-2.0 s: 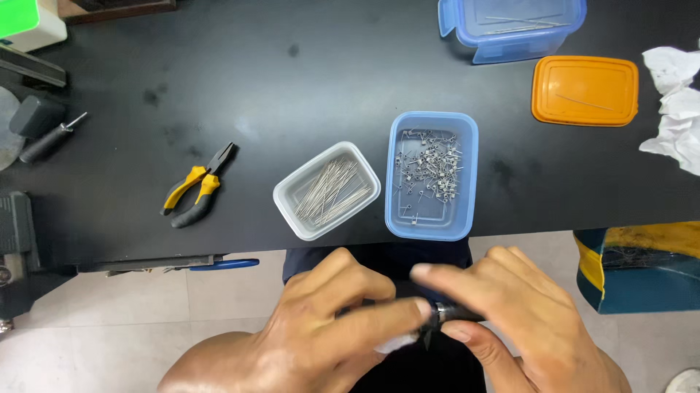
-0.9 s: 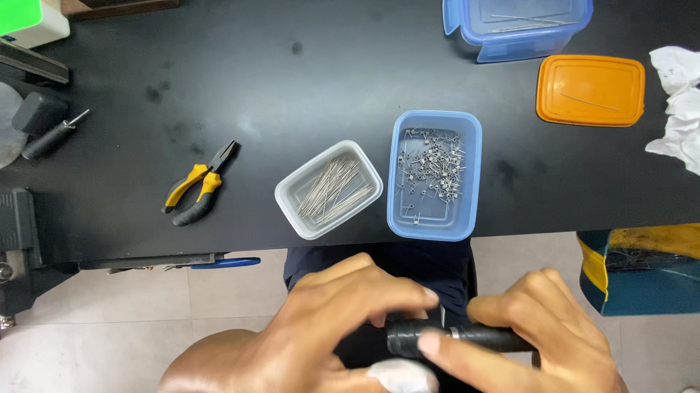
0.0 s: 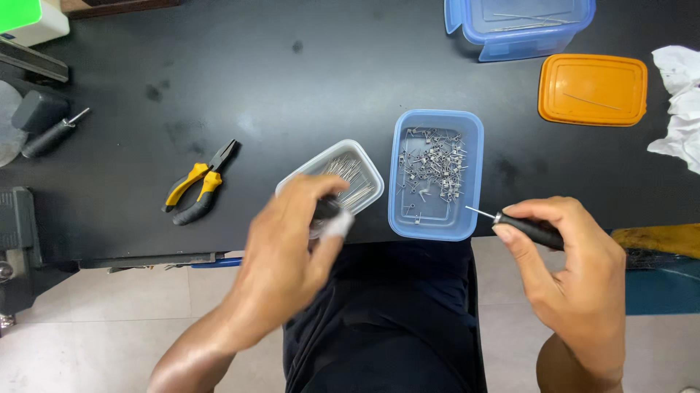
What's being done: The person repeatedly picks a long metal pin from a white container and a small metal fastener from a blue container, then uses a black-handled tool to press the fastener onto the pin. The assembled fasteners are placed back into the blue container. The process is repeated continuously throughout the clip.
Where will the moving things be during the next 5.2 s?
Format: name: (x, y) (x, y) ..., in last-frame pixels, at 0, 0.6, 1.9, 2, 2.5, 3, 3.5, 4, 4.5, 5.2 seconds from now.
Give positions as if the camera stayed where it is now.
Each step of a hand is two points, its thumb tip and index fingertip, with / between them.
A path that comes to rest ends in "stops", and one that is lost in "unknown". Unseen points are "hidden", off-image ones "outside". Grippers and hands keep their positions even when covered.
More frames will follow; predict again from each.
black-handled tool with metal tip: (529, 229) (461, 232) (446, 289) (459, 289) (445, 296) (438, 308) (436, 304) (447, 288) (461, 278) (488, 226)
black cylindrical winding tool: (325, 210) hidden hidden (401, 286) (403, 291) (396, 312) (391, 303) (406, 287) (403, 282) hidden
thin metal pin: hidden hidden hidden (425, 265) (421, 329) (418, 335) (414, 323) (421, 300) (427, 281) hidden
left hand: (347, 225)/(347, 197) (335, 192)/(321, 188) (405, 328)/(429, 250) (407, 312)/(424, 249) (380, 294)/(411, 291) (393, 315)/(411, 288) (395, 319)/(406, 273) (407, 305)/(420, 259) (409, 298)/(425, 270) (329, 188)/(315, 197)
right hand: (499, 230)/(507, 219) (440, 237)/(446, 219) (415, 286)/(437, 269) (424, 286)/(445, 269) (438, 304)/(409, 256) (437, 313)/(407, 273) (432, 313)/(398, 270) (448, 291)/(414, 260) (447, 287)/(443, 266) (465, 232)/(470, 212)

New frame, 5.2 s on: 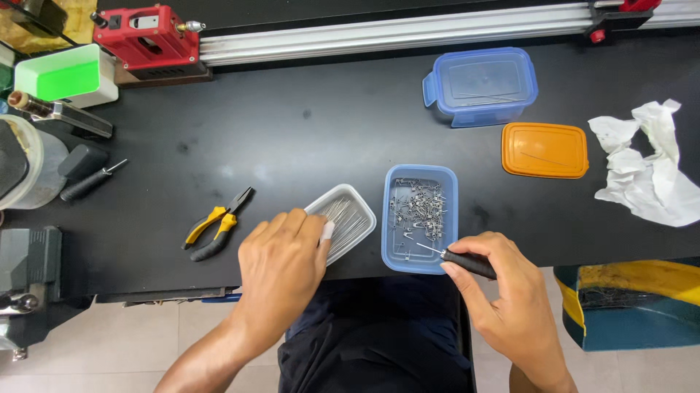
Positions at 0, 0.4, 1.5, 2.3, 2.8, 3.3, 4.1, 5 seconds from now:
black-handled tool with metal tip: (468, 262) (449, 268) (438, 316) (442, 341) (437, 348) (467, 343) (469, 359) (472, 268)
black cylindrical winding tool: hidden hidden (375, 320) (401, 337) (405, 348) (399, 349) (405, 350) (358, 309)
thin metal pin: hidden hidden (404, 313) (414, 343) (422, 368) (425, 367) (430, 365) hidden
left hand: (329, 229)/(316, 237) (344, 246)/(346, 244) (387, 345)/(404, 282) (403, 350)/(425, 348) (402, 358)/(413, 316) (397, 371)/(413, 328) (406, 367)/(423, 330) (327, 226)/(316, 234)
right hand: (449, 267)/(452, 250) (432, 276)/(439, 253) (405, 317)/(423, 301) (436, 346)/(407, 308) (437, 361)/(409, 321) (439, 372)/(410, 333) (445, 365)/(442, 340) (451, 272)/(457, 254)

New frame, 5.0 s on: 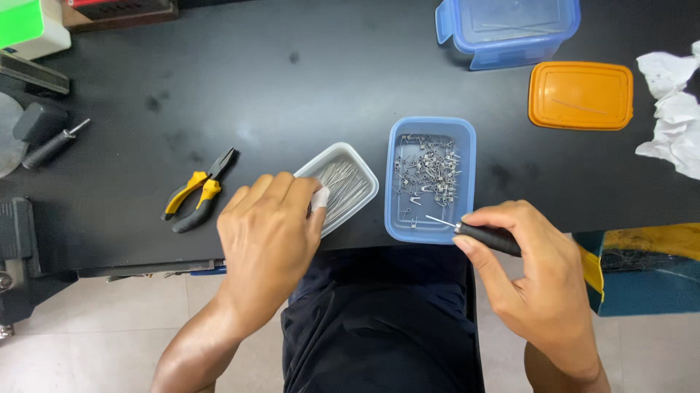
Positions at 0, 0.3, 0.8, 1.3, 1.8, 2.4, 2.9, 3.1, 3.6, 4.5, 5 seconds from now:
black-handled tool with metal tip: (487, 236) (447, 256) (451, 293) (453, 308) (476, 311) (458, 330) (464, 338) (487, 331) (490, 340) (508, 240) (449, 258)
black cylindrical winding tool: (358, 286) (345, 274) (368, 301) (412, 303) (413, 309) (420, 336) (421, 338) (410, 326) (409, 333) (366, 295) (348, 280)
thin metal pin: hidden (402, 258) (414, 269) (428, 282) (446, 361) (430, 346) (443, 359) (439, 302) (442, 321) hidden hidden
left hand: (322, 191)/(311, 200) (388, 265)/(383, 262) (401, 313)/(405, 285) (398, 279)/(385, 308) (401, 331)/(426, 309) (410, 350)/(429, 305) (410, 355)/(432, 306) (407, 344)/(411, 328) (423, 362)/(422, 336) (327, 196)/(320, 178) (390, 270)/(388, 265)
right hand: (462, 240)/(470, 221) (426, 262)/(435, 236) (414, 304)/(430, 278) (430, 301)/(441, 282) (451, 327)/(442, 257) (454, 340)/(424, 293) (454, 350)/(430, 300) (451, 352)/(430, 323) (439, 349)/(433, 342) (484, 240)/(493, 224) (427, 266)/(440, 239)

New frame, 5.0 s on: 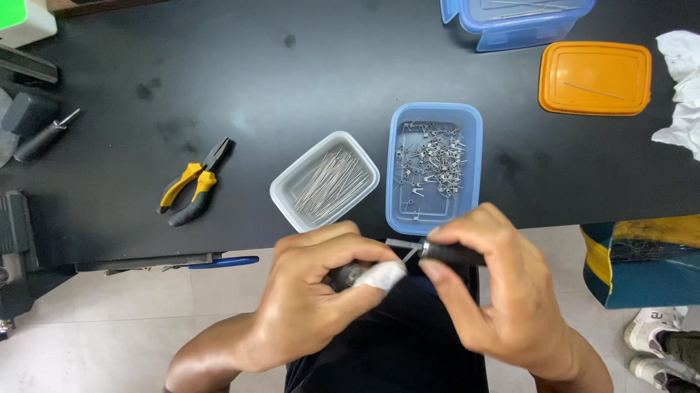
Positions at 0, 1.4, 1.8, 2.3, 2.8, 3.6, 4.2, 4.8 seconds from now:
black-handled tool with metal tip: (453, 253) (470, 324) (475, 315) (472, 336) (475, 343) (493, 310) (490, 233) (453, 287)
black cylindrical winding tool: (348, 275) (427, 320) (427, 311) (429, 327) (436, 344) (411, 302) (384, 298) (360, 295)
thin metal pin: (409, 254) (445, 356) (446, 345) (455, 341) (450, 329) (444, 313) hidden hidden
left hand: (391, 265)/(389, 260) (407, 351)/(442, 318) (421, 339)/(439, 299) (410, 350)/(443, 314) (408, 361)/(445, 314) (412, 325)/(426, 283) (330, 192)/(321, 196) (410, 299)/(408, 291)
right hand: (430, 261)/(443, 234) (464, 326)/(428, 266) (465, 322)/(441, 272) (466, 337)/(440, 277) (465, 344)/(439, 294) (476, 320)/(472, 286) (462, 236)/(473, 218) (439, 300)/(433, 268)

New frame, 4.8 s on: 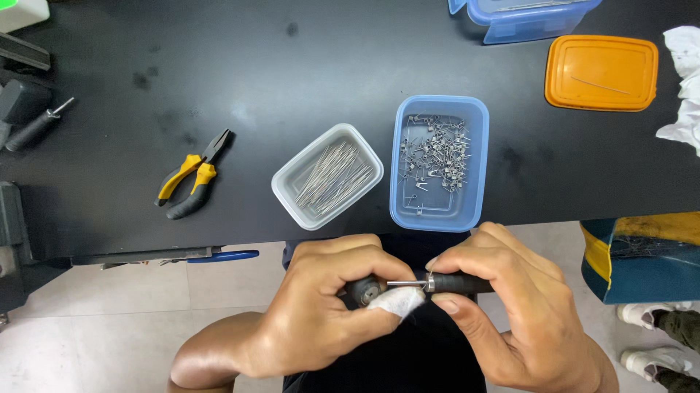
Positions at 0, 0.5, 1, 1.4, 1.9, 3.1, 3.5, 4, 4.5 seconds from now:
black-handled tool with metal tip: (458, 283) (472, 290) (467, 302) (462, 312) hidden (491, 295) (520, 231) (459, 255) (471, 289)
black cylindrical winding tool: (364, 290) (415, 284) (420, 321) (421, 317) (415, 319) (406, 291) (385, 279) (362, 267) (374, 300)
thin metal pin: hidden (438, 250) (437, 292) (436, 331) (435, 285) (441, 300) hidden hidden hidden
thin metal pin: hidden hidden hidden hidden hidden hidden hidden (419, 259) (430, 296)
left hand: (415, 295)/(413, 287) (395, 273)/(399, 269) (415, 347)/(428, 295) (416, 330)/(432, 289) (416, 330)/(432, 291) (409, 307)/(424, 266) (323, 180)/(308, 174) (404, 269)/(400, 265) (417, 309)/(415, 294)
right hand: (444, 296)/(438, 264) (437, 278)/(457, 268) (459, 332)/(421, 281) (463, 315)/(429, 269) (473, 336)/(431, 294) (472, 304)/(472, 273) (493, 232)/(504, 215) (437, 264)/(452, 235) (452, 304)/(450, 271)

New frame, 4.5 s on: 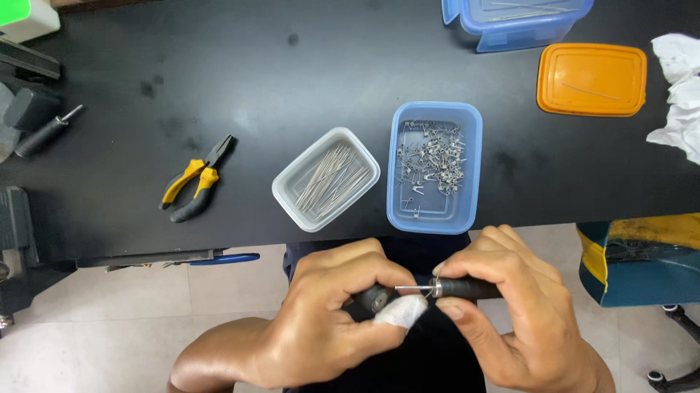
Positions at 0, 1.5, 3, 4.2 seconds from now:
black-handled tool with metal tip: (466, 288) (483, 316) (467, 337) (481, 326)
black cylindrical winding tool: (372, 299) (420, 327) (422, 329) (413, 330)
thin metal pin: (427, 295) (440, 272) (442, 357) (439, 335)
left hand: (413, 308)/(412, 293) (406, 358)/(416, 297) (400, 359)/(435, 334) (410, 331)/(435, 308)
right hand: (448, 303)/(445, 270) (450, 331)/(465, 279) (466, 335)/(436, 281) (463, 334)/(454, 302)

